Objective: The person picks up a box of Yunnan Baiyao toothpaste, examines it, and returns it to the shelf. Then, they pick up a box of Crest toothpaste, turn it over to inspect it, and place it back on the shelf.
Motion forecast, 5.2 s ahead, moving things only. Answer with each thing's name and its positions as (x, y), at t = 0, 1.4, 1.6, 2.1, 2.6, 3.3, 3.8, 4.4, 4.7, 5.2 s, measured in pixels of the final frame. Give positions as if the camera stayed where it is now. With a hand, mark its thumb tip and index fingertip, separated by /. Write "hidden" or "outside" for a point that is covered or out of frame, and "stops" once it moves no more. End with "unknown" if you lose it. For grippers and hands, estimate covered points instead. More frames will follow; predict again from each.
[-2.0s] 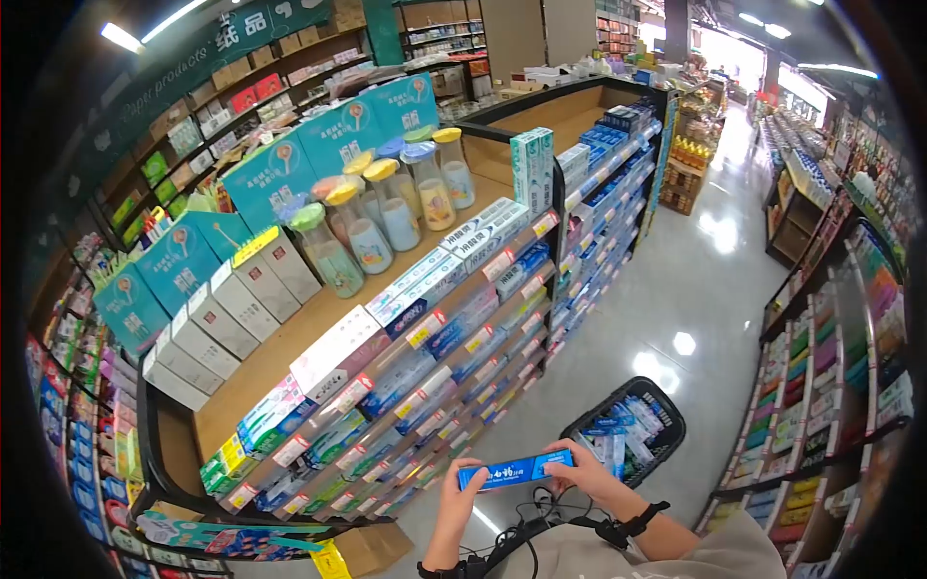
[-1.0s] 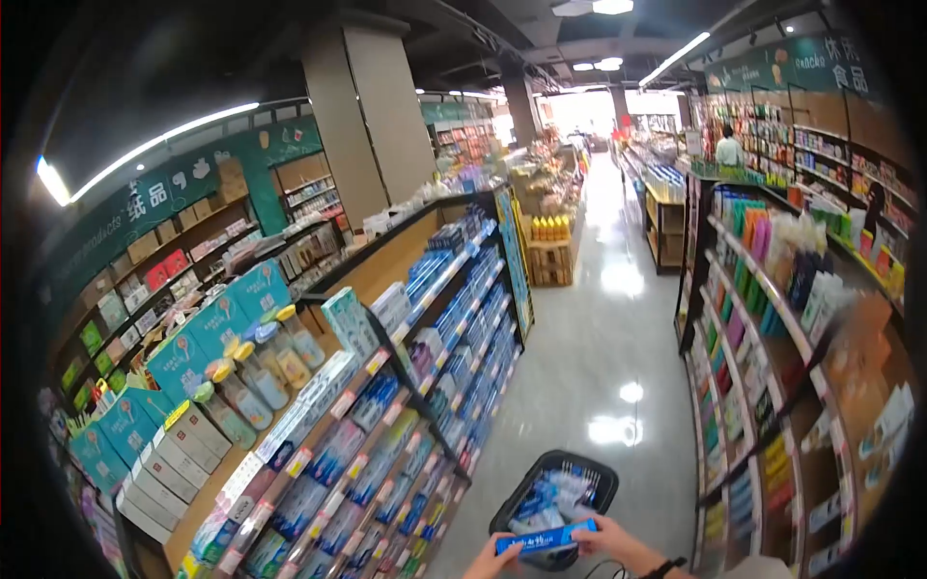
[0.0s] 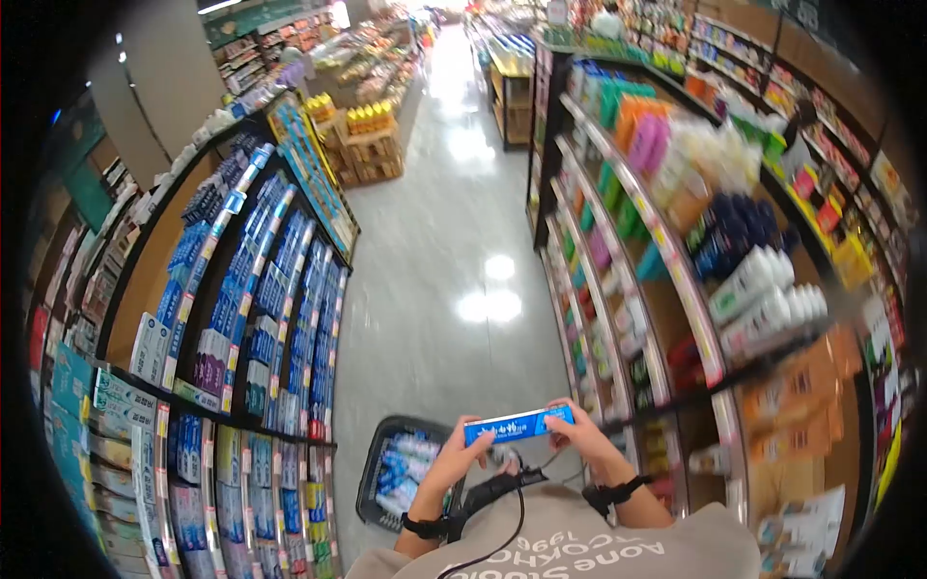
blue Yunnan Baiyao toothpaste box: (519, 426) (339, 183) (307, 177) (262, 151) (251, 142) (263, 150) stops
left hand: (492, 435)/(485, 426) (339, 203)/(329, 206) (303, 194)/(302, 201) (258, 165)/(258, 174) (255, 142)/(251, 160) (277, 151)/(266, 158) (280, 149)/(269, 156) (284, 158)/(272, 164) (283, 155)/(274, 162) (274, 151)/(271, 166)
right hand: (548, 420)/(548, 413) (353, 164)/(346, 169) (318, 159)/(320, 167) (276, 132)/(258, 139) (250, 131)/(244, 136) (265, 139)/(257, 148) (266, 138)/(258, 149) (266, 137)/(260, 145) (265, 138)/(258, 144) (257, 140)/(247, 140)

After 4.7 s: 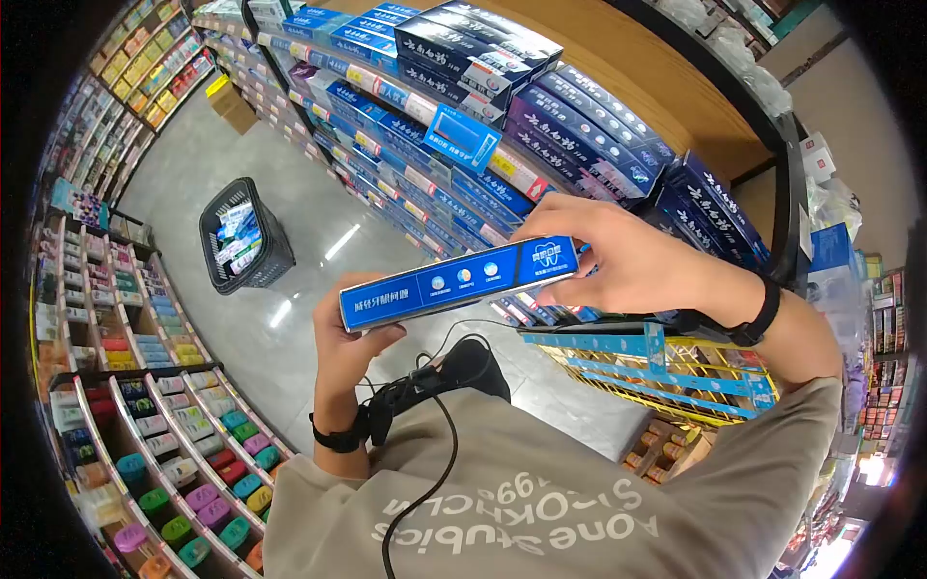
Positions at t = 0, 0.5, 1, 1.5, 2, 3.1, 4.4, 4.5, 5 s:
blue Yunnan Baiyao toothpaste box: (459, 282) (466, 260) (453, 247) (450, 241) (448, 241) (450, 242) (445, 247) (444, 250) (448, 259)
left hand: (401, 329)/(385, 287) (393, 301)/(410, 272) (401, 296)/(387, 273) (394, 300)/(397, 304) (384, 290)/(388, 307) (384, 293)/(391, 312) (347, 288)/(387, 319) (309, 294)/(388, 320) (320, 282)/(393, 280)
right hand: (550, 298)/(521, 255) (552, 254)/(529, 198) (534, 193)/(524, 214) (542, 172)/(531, 215) (536, 181)/(523, 211) (538, 175)/(532, 214) (533, 259)/(517, 199) (539, 262)/(531, 220) (536, 269)/(544, 251)

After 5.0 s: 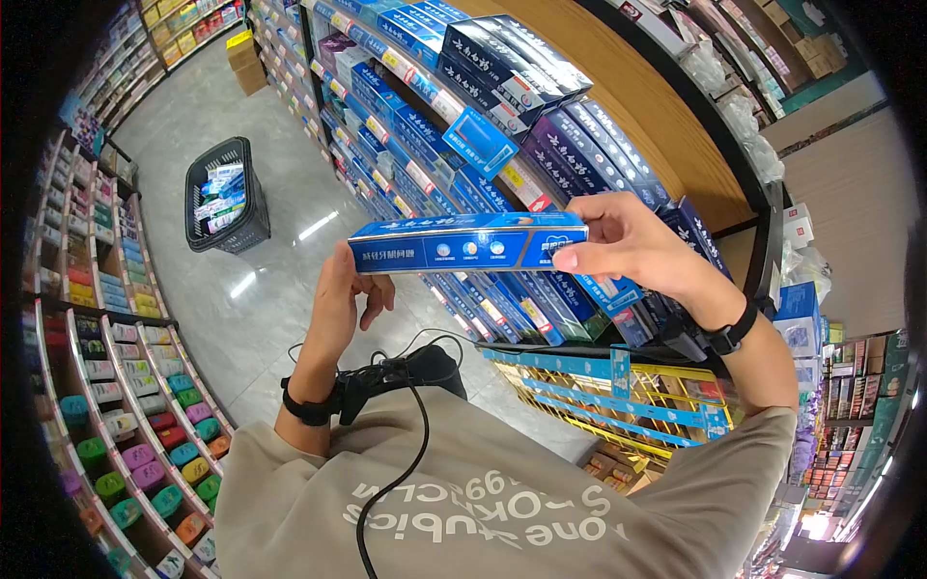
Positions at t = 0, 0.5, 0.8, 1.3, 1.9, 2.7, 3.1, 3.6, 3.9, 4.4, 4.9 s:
blue Yunnan Baiyao toothpaste box: (468, 243) (467, 246) (467, 249) (468, 248) (467, 247) (481, 248) (482, 263) (484, 229) (476, 187) (449, 39) (427, 25)
left hand: (333, 241)/(398, 258) (330, 242)/(392, 270) (330, 241)/(392, 273) (329, 239)/(390, 275) (329, 237)/(386, 282) (393, 302)/(405, 288) (394, 309)/(412, 292) (407, 275)/(410, 252) (394, 211)/(404, 187) (405, 36)/(419, 8) (408, 7)/outside
right hand: (556, 264)/(555, 254) (556, 268)/(557, 259) (556, 280)/(554, 266) (557, 283)/(549, 262) (559, 285)/(550, 263) (590, 232)/(564, 170) (595, 242)/(555, 188) (578, 220)/(543, 165) (565, 196)/(545, 133) (514, 49)/outside (487, 53)/(517, 32)

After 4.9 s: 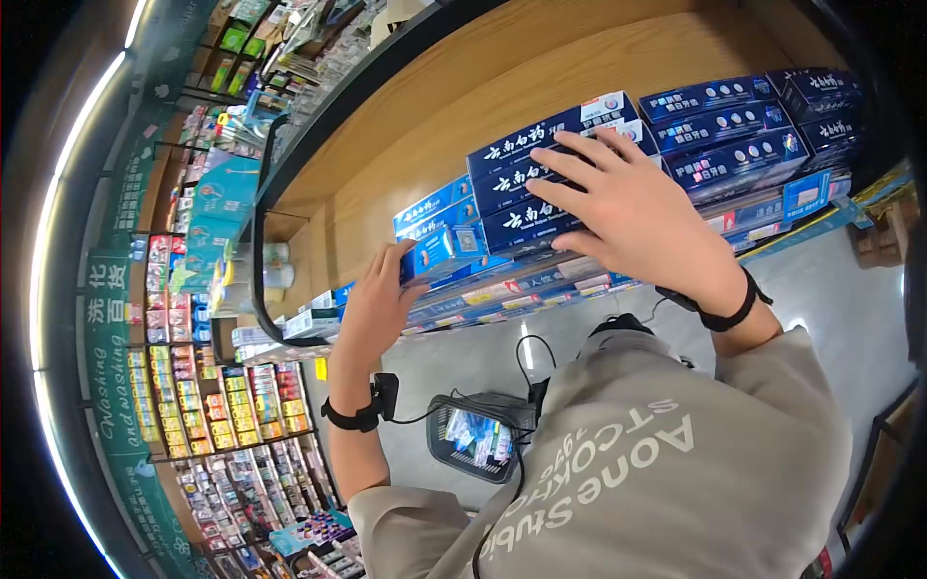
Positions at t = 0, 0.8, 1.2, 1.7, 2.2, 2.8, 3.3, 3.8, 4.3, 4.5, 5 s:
blue Yunnan Baiyao toothpaste box: (442, 252) (455, 251) (457, 251) (467, 256) stops
blue Yunnan Baiyao toothpaste box: hidden hidden hidden hidden hidden hidden (510, 428) (493, 428) (554, 399) (626, 389) (680, 475)
left hand: (423, 284)/(410, 244) (454, 285)/(444, 237) (451, 289)/(445, 241) (343, 358)/(303, 314) (409, 478)/(409, 473) (489, 436)/(486, 432) (501, 426)/(500, 421) (506, 432)/(507, 429) (553, 421)/(555, 416) (596, 421)/(604, 414) (631, 519)/(646, 513)
right hand: (564, 233)/(539, 181) (576, 236)/(537, 184) (573, 238)/(531, 188) (578, 192)/(574, 165) (406, 400)/(403, 397) (600, 442)/(610, 437) (593, 469)/(600, 467) (606, 441)/(612, 438) (662, 429)/(665, 424) (649, 437)/(653, 429) (657, 488)/(656, 459)

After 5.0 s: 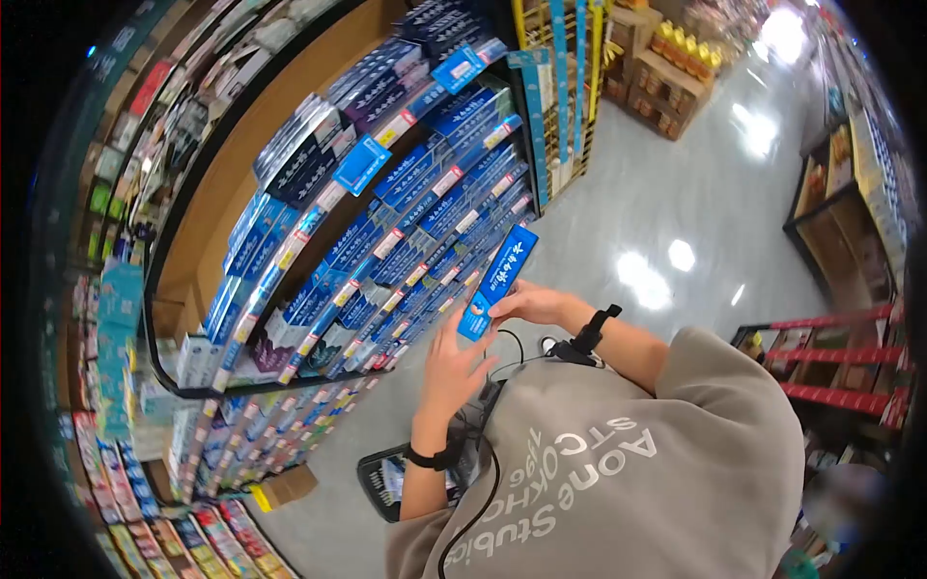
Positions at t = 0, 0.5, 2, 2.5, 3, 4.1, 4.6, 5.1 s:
blue Yunnan Baiyao toothpaste box: (497, 282) (480, 323) (429, 456) (422, 418) (355, 366) (228, 229) stops
left hand: (493, 356)/(495, 333) (459, 398)/(421, 357) (418, 486)/(401, 479) (410, 450)/(387, 437) (345, 394)/(326, 380) (213, 274)/(202, 268) (213, 261)/(200, 248) (215, 258)/(204, 246)
right hand: (492, 312)/(476, 296) (490, 345)/(498, 341) (436, 463)/(425, 442) (429, 423)/(418, 402) (356, 357)/(345, 342) (230, 200)/(211, 185) (239, 207)/(225, 191) (242, 204)/(229, 192)

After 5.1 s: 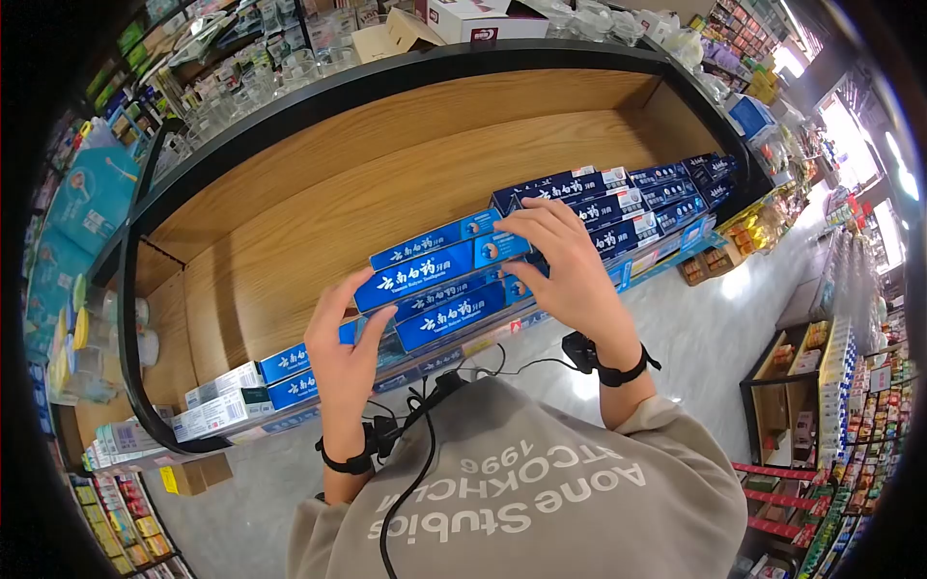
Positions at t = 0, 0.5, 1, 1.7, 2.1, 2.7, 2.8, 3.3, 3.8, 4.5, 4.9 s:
blue Yunnan Baiyao toothpaste box: (442, 268) (448, 274) (451, 278) (458, 278) (453, 276) (453, 276) (453, 276) (453, 276) hidden hidden hidden
left hand: (385, 309)/(367, 273) (390, 318)/(386, 280) (418, 350)/(373, 273) (428, 355)/(394, 282) (436, 354)/(400, 283) (316, 518)/(263, 504) (311, 573)/(285, 557) outside (375, 558)/(383, 556) (382, 513)/(381, 513) (365, 522)/(361, 518)
right hand: (514, 269)/(505, 231) (517, 282)/(511, 234) (535, 303)/(524, 249) (535, 301)/(531, 253) (537, 298)/(529, 250) (525, 434)/(497, 424) (512, 443)/(483, 437) (387, 512)/(368, 511) (363, 553)/(353, 542) (573, 464)/(580, 460) (568, 469)/(576, 464)

